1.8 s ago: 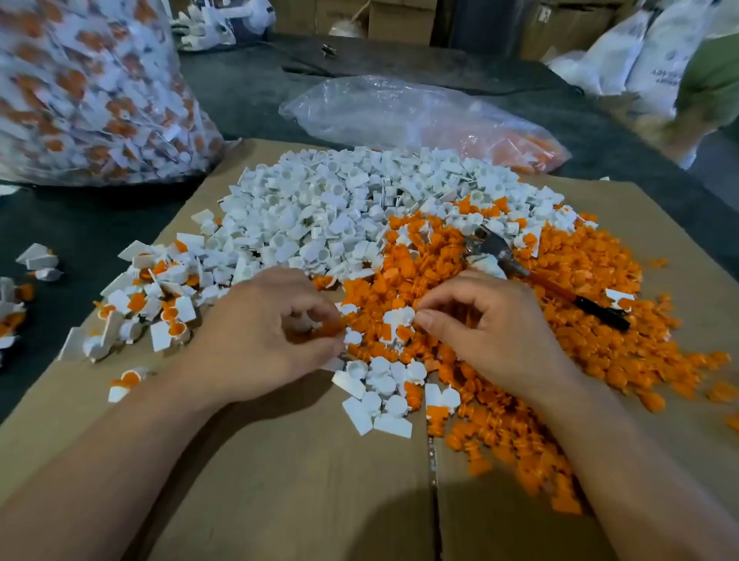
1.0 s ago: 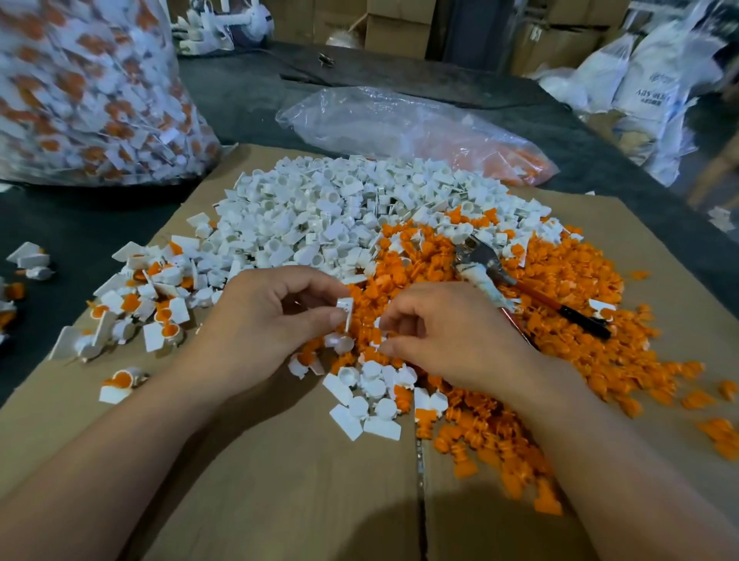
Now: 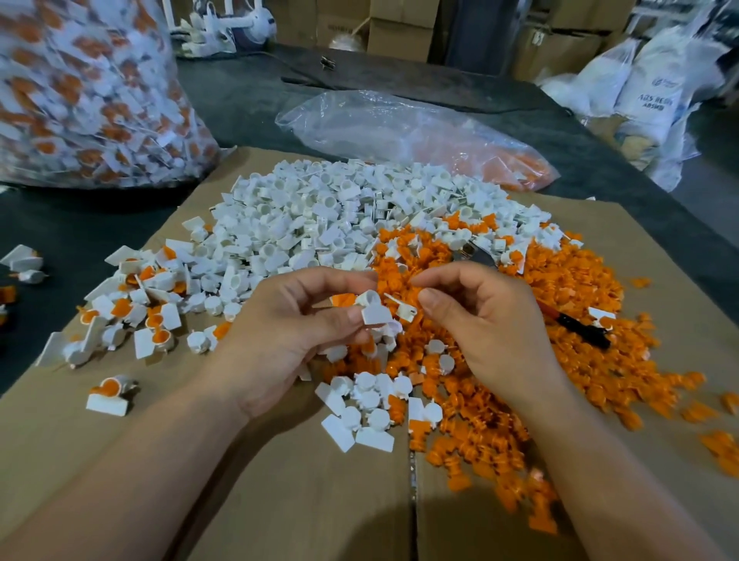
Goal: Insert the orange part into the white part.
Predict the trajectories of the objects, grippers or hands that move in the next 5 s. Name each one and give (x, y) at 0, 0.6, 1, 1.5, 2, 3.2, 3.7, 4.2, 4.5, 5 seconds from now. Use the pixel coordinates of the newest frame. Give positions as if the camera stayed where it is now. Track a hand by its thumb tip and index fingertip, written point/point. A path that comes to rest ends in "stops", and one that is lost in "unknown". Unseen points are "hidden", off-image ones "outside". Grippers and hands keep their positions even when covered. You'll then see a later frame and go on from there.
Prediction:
white plastic part: (373, 309) (386, 328) (355, 303) (368, 306) (374, 311) (382, 312) (381, 309) (377, 307) (367, 307) (376, 300)
orange plastic part: hidden hidden hidden hidden hidden (401, 302) (395, 304) (391, 307) (382, 317) (390, 302)
left hand: (364, 320)/(381, 294) (383, 331)/(399, 313) (349, 303)/(364, 288) (361, 307)/(373, 290) (370, 324)/(383, 295) (382, 326)/(390, 294) (389, 329)/(394, 302) (392, 325)/(402, 290) (381, 319)/(401, 294) (380, 322)/(399, 289)
right hand: (410, 291)/(407, 279) (399, 297)/(396, 298) (415, 295)/(401, 282) (394, 301)/(389, 269) (418, 287)/(408, 259) (401, 300)/(405, 287) (389, 307)/(395, 298) (388, 311)/(386, 295) (375, 326)/(367, 290) (389, 308)/(389, 270)

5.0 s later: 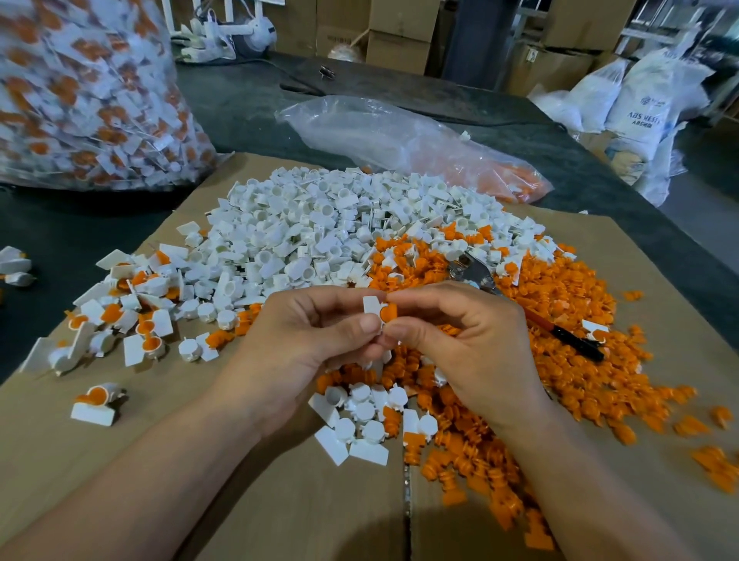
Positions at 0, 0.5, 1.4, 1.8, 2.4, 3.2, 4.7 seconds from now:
white plastic part: (374, 310) (372, 316) (359, 321) (357, 320) (358, 315) (361, 319) (365, 317)
orange plastic part: (388, 312) (386, 321) (374, 329) (371, 320) (372, 318) (375, 326) (379, 321)
left hand: (377, 332)/(397, 300) (381, 340)/(381, 321) (375, 346)/(374, 337) (367, 339)/(368, 335) (368, 334)/(365, 324) (373, 343)/(375, 334) (377, 336)/(375, 327)
right hand: (387, 318)/(387, 280) (380, 329)/(379, 299) (368, 335)/(365, 302) (366, 333)/(366, 288) (373, 329)/(369, 292) (369, 330)/(367, 294) (376, 328)/(376, 318)

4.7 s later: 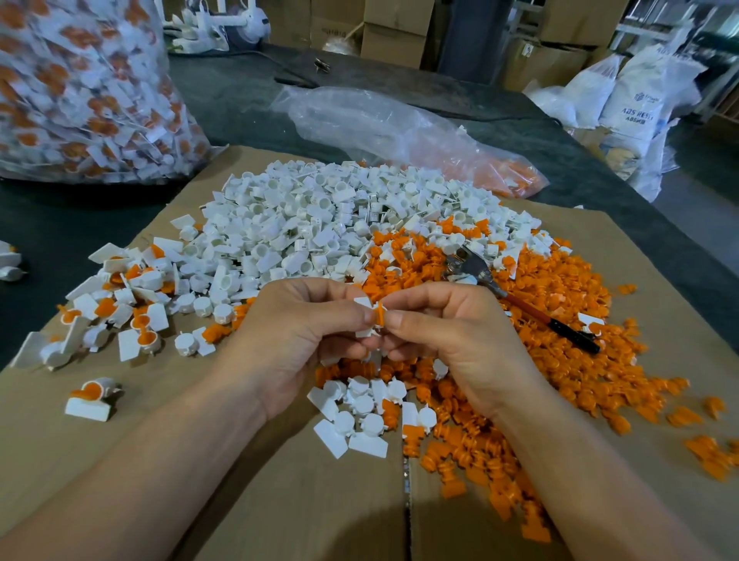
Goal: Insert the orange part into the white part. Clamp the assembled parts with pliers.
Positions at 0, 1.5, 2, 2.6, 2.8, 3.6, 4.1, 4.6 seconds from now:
pliers with red and black handles: (503, 301) (503, 309) (511, 291) (477, 274) (464, 273) (434, 291) (429, 294) (424, 296)
white plastic part: (366, 310) (352, 291) (349, 287) (349, 240) (345, 233) (345, 240) (340, 242) (335, 244)
orange plastic part: (380, 315) (364, 293) (361, 290) (366, 241) (362, 233) (361, 240) (357, 244) (351, 246)
left hand: (378, 329)/(376, 321) (360, 308)/(358, 304) (359, 304)/(357, 300) (362, 252)/(363, 245) (359, 241)/(359, 236) (361, 252)/(363, 243) (358, 253)/(355, 244) (353, 254)/(353, 248)
right hand: (376, 322)/(376, 312) (465, 345)/(496, 274) (498, 311)/(512, 251) (458, 298)/(457, 266) (438, 289)/(439, 268) (413, 311)/(411, 283) (402, 313)/(412, 306) (399, 315)/(403, 302)

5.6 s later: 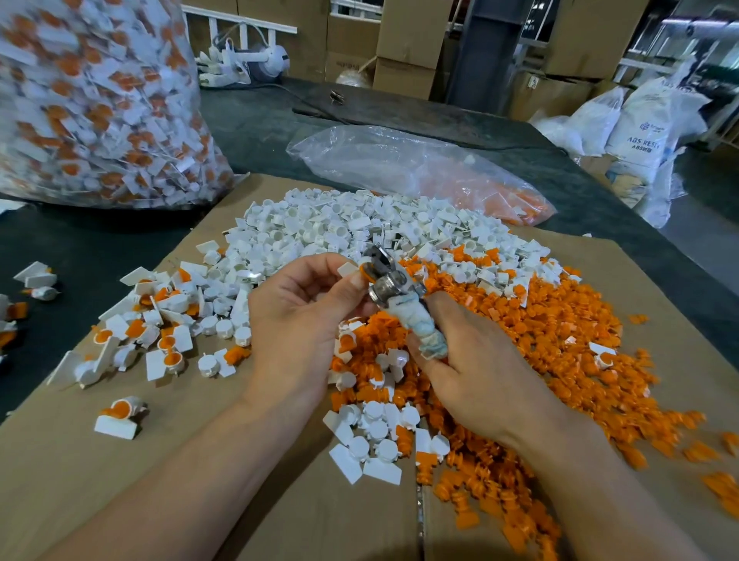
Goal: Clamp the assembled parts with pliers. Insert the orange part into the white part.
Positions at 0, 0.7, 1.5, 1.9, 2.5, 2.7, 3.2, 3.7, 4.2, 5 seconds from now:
pliers with red and black handles: (428, 324) (421, 325) (458, 308) (503, 299) (487, 314) (486, 315) (489, 317) (498, 316) stops
white plastic part: (350, 271) (345, 270) (317, 255) (163, 260) (132, 275) (121, 280) (90, 295) stops
orange plastic part: (365, 273) (360, 272) (324, 250) (150, 260) (129, 273) (121, 278) (100, 291) stops
left hand: (368, 278)/(364, 270) (364, 273)/(358, 266) (325, 258)/(321, 252) (183, 257)/(194, 252) (168, 262)/(173, 250) (288, 251)/(289, 256) (364, 347)/(369, 333) (410, 333)/(405, 315) (405, 345)/(402, 308) (389, 319)/(385, 325)
right hand: (400, 343)/(411, 333) (393, 346)/(403, 330) (416, 327)/(442, 301) (463, 318)/(498, 291) (449, 340)/(475, 285) (452, 343)/(474, 283) (458, 343)/(475, 280) (399, 333)/(392, 287) (404, 324)/(395, 307) (406, 318)/(411, 326)

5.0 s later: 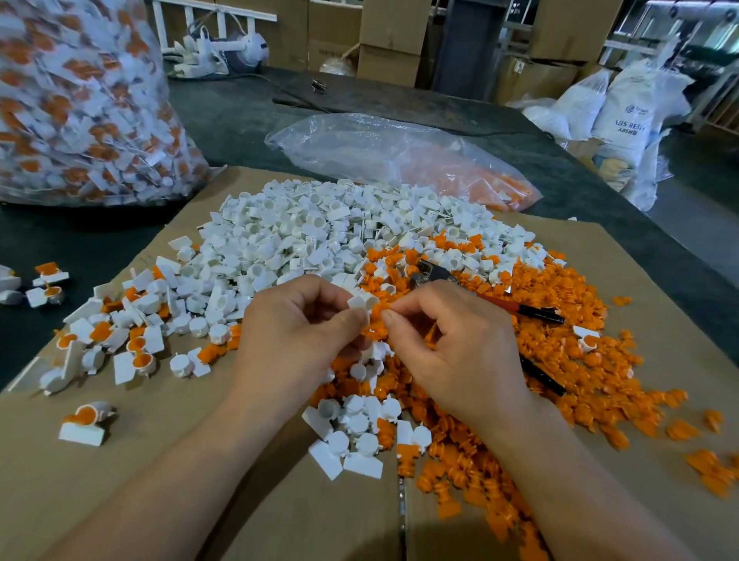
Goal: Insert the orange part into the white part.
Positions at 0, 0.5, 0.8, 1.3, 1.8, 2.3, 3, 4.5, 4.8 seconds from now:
white plastic part: (360, 304) (367, 305) (370, 308) (373, 312) (359, 308) (361, 318) (365, 317) stops
orange plastic part: (379, 310) (382, 306) (383, 310) (386, 315) (376, 317) (379, 323) (380, 324) (382, 325) (382, 329)
left hand: (368, 309)/(363, 315) (375, 316)/(372, 320) (373, 315)/(373, 320) (378, 315)/(377, 324) (377, 327)/(362, 329) (377, 342)/(373, 339) (378, 338)/(369, 336) (384, 336)/(376, 333) (386, 340)/(373, 335)
right hand: (384, 308)/(390, 315) (386, 302)/(393, 312) (386, 313)/(389, 324) (390, 319)/(399, 334) (371, 329)/(379, 316) (373, 329)/(367, 297) (370, 339)/(379, 275) (372, 336)/(376, 293) (373, 336)/(372, 297)

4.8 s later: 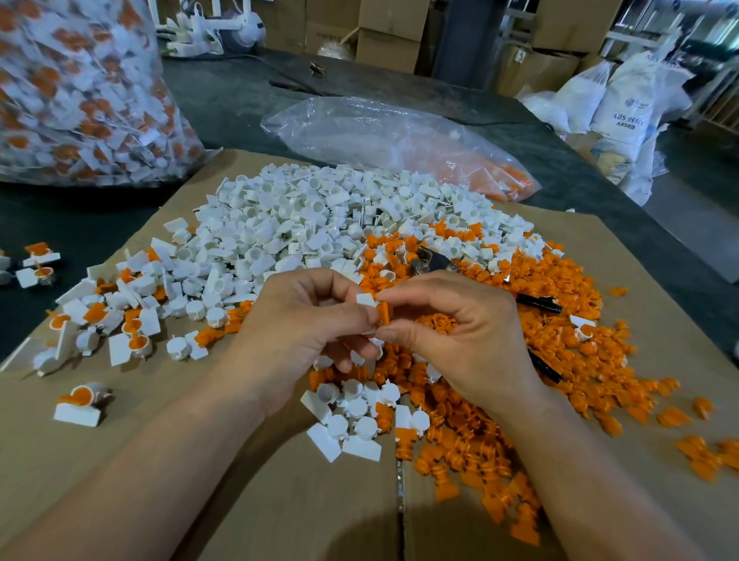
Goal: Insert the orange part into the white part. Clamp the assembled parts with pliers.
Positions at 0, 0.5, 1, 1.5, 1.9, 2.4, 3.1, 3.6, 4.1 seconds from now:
pliers with red and black handles: (477, 290) (477, 290) (477, 290) (474, 297) (479, 295) (511, 251) (448, 265) (439, 277) (438, 277)
white plastic part: (368, 304) (365, 303) (351, 291) (350, 290) (351, 291) (344, 261) (359, 222) (360, 233) (362, 237)
orange plastic part: (383, 313) (380, 311) (366, 296) (365, 296) (366, 296) (360, 263) (377, 220) (378, 233) (381, 239)
left hand: (388, 324)/(374, 319) (374, 316)/(369, 319) (360, 306)/(350, 307) (360, 305)/(347, 304) (362, 305)/(346, 306) (359, 276)/(348, 271) (371, 231)/(364, 234) (377, 242)/(371, 241) (378, 244)/(372, 244)
right hand: (374, 320)/(374, 281) (372, 328)/(375, 281) (454, 335)/(486, 260) (448, 320)/(477, 263) (455, 323)/(476, 273) (488, 269)/(492, 231) (423, 283)/(427, 265) (415, 302)/(414, 267) (416, 305)/(426, 295)

